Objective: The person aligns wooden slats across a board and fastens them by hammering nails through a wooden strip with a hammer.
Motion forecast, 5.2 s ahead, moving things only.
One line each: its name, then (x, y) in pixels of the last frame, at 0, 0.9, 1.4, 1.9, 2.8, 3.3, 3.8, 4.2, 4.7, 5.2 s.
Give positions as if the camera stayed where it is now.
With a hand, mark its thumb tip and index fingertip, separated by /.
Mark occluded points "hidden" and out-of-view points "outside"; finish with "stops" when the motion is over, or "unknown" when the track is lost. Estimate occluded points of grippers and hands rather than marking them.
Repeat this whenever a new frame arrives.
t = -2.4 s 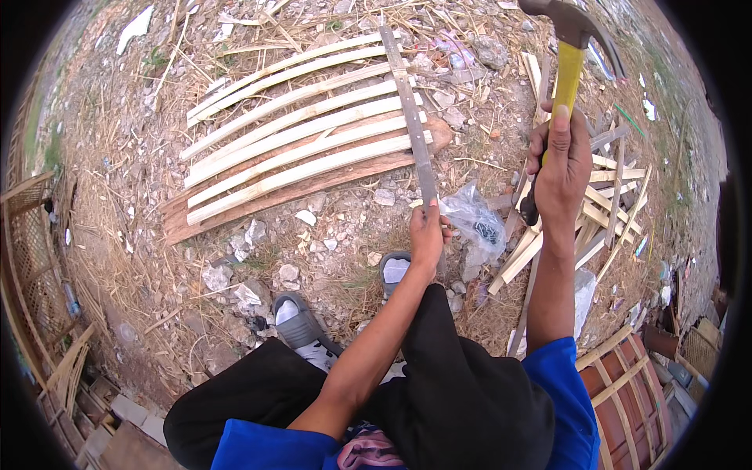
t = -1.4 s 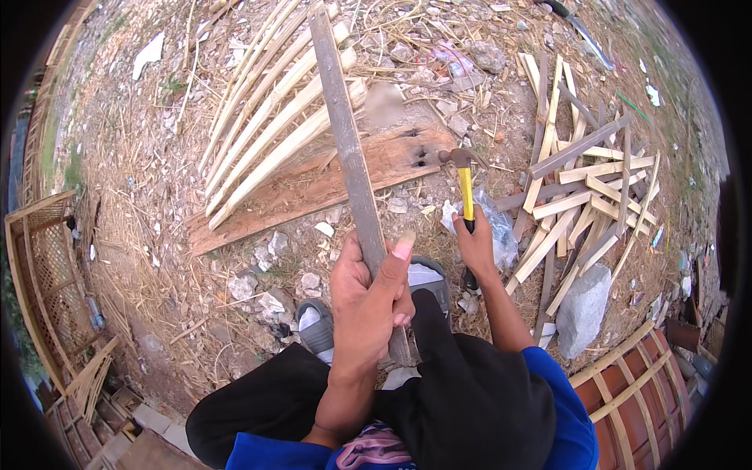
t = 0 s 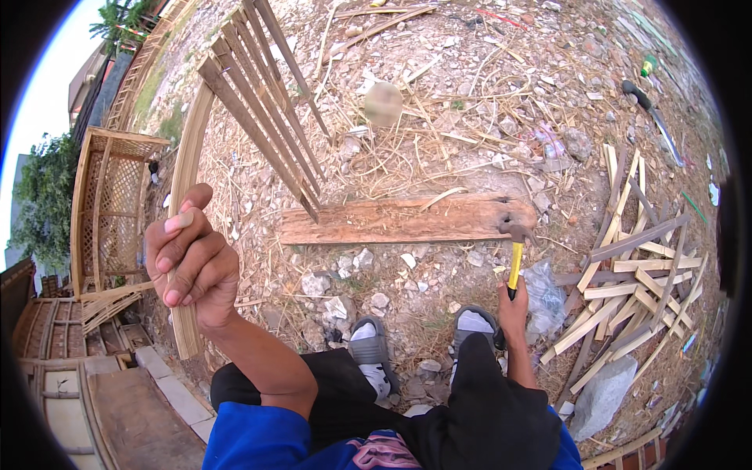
comb-like panel of nailed wooden slats: (253, 100) (426, 148) (408, 160) (415, 160) (426, 187) (417, 188) stops
claw hammer with yellow and black handle: (515, 268) (504, 268) (481, 270) (490, 266) (408, 230) (396, 229) (404, 199) (396, 219) (388, 224) (397, 233)
left hand: (166, 212)/(174, 212) (380, 243)/(385, 242) (374, 248)/(386, 258) (380, 254)/(393, 264) (387, 265)/(397, 275) (381, 267)/(392, 277) stops
right hand: (502, 285)/(507, 282) (492, 285)/(495, 284) (470, 283)/(471, 284) (475, 277)/(478, 278) (409, 243)/(412, 237) (397, 236)/(400, 237) (404, 210)/(407, 213) (398, 229)/(406, 225) (391, 238)/(396, 229) (395, 247)/(395, 232)

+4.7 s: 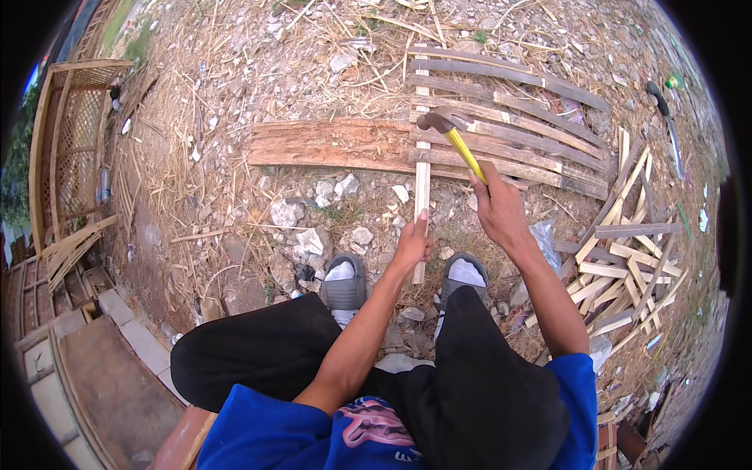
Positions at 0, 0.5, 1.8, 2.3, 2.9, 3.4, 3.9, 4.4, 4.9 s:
comb-like panel of nailed wooden slats: (488, 117) (493, 119) hidden hidden (485, 33) (533, 28) (502, 73) (404, 78) (404, 78)
claw hammer with yellow and black handle: (468, 156) (482, 174) (582, 323) (579, 315) (560, 286) (567, 275) (567, 270) (594, 269) (513, 259)
right hand: (472, 179)/(476, 167) (473, 194)/(479, 171) (570, 339)/(571, 328) (567, 334)/(571, 317) (549, 302)/(553, 290) (558, 288)/(564, 276) (558, 284)/(562, 274) (587, 285)/(597, 272) (635, 274)/(636, 276)

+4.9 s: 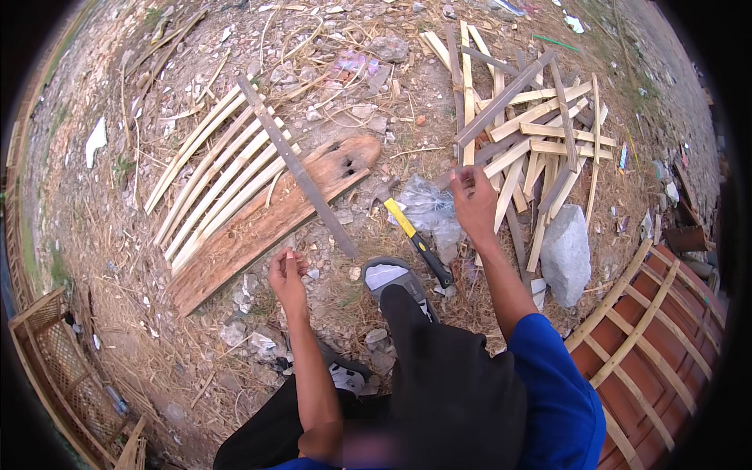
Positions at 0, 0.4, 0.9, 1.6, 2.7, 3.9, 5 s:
claw hammer with yellow and black handle: (408, 228) (408, 228) (408, 228) (408, 228) (408, 228) (408, 228) (299, 440)
single wooden slat, pale with a gray side: (508, 96) (535, 84) hidden outside outside outside (135, 461)
left hand: (290, 255)/(290, 250) (274, 297)/(276, 288) unknown
right hand: (451, 178)/(462, 174) (516, 127)/(516, 126) unknown

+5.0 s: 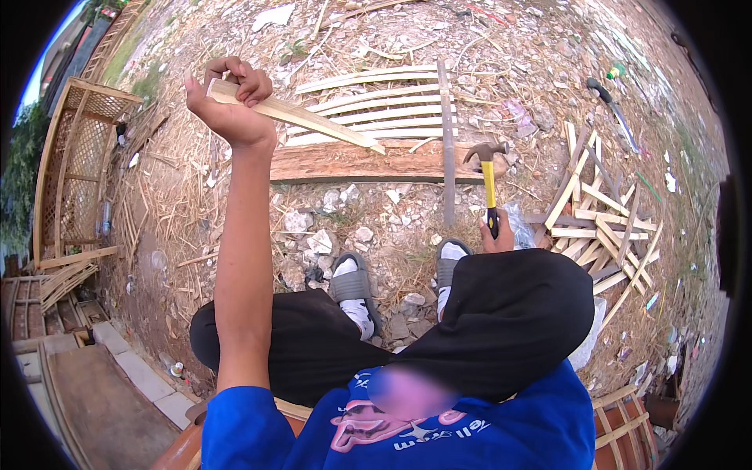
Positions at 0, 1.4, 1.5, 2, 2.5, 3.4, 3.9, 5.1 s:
claw hammer with yellow and black handle: (489, 190) (409, 154) (402, 137) (380, 127) (396, 150) (413, 158) (396, 161) (477, 219)
single wooden slat, pale with a gray side: (308, 119) (301, 82) (285, 77) (262, 111) (266, 105) (267, 106) (290, 138) (218, 246)
left hand: (186, 76)/(234, 69) (234, 34)/(254, 36) (215, 32)/(234, 32) (193, 78)/(207, 75) (212, 62)/(224, 61) (201, 75)/(218, 72) (215, 163)/(228, 157) (80, 336)/(86, 336)
right hand: (481, 223)/(490, 215) (403, 160)/(411, 163) (395, 147)/(404, 151) (359, 140)/(366, 139) (381, 157)/(388, 159) (398, 161)/(405, 161) (393, 162)/(401, 167) (446, 102)/(468, 118)

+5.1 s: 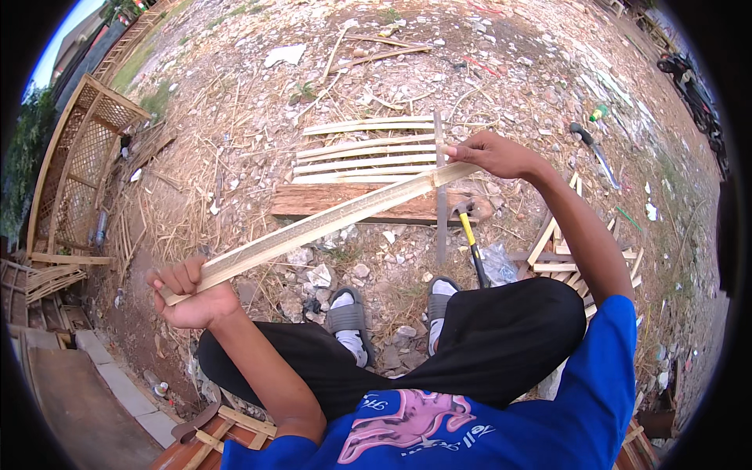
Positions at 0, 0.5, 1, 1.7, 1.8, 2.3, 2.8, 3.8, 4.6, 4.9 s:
single wooden slat, pale with a gray side: (329, 221) (229, 297) (235, 282) (263, 278) (266, 272) (275, 253) (276, 251) (265, 263) (293, 247) (322, 235)
left hand: (152, 291)/(160, 292) (96, 314)/(100, 312) (120, 281)/(124, 277) (155, 257)/(162, 250) (152, 259)/(158, 253) (160, 264)/(165, 263) (166, 260)/(170, 260) (159, 261)/(166, 253) (183, 236)/(200, 227) (213, 223)/(217, 219)
right hand: (450, 155)/(461, 164) (394, 243)/(397, 240) (364, 247)/(374, 250) (326, 235)/(335, 213) (339, 249)/(347, 236) (355, 253)/(344, 236) (358, 237)/(358, 235) (360, 259)/(358, 221) (353, 262)/(353, 265) (369, 249)/(375, 254)

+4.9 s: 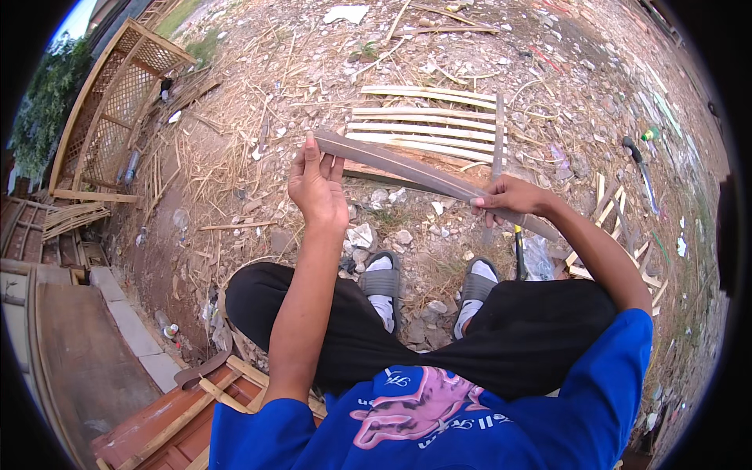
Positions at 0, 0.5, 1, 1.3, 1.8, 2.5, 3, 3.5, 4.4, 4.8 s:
comb-like panel of nailed wooden slats: (435, 122) (435, 122) (435, 122) (499, 101) (500, 92) (482, 104) (481, 108) (484, 109) stops
single wooden slat, pale with a gray side: (435, 179) (494, 157) (469, 134) (476, 126) (475, 127) (471, 134) (467, 132) (468, 133) (473, 136) (481, 131)
left hand: (309, 141)/(308, 141) (470, 166)/(468, 143) (451, 136)/(451, 125) (462, 127)/(461, 118) (457, 129)/(458, 119) (452, 131)/(455, 123) (450, 131)/(453, 123) (451, 132)/(454, 124) (458, 134)/(461, 126) (479, 138)/(480, 130)
right hand: (475, 204)/(473, 212) (507, 170)/(500, 156) (522, 173)/(532, 172) (520, 153)/(524, 155) (522, 145)/(521, 148) (510, 155)/(507, 159) (508, 160)/(506, 164) stops

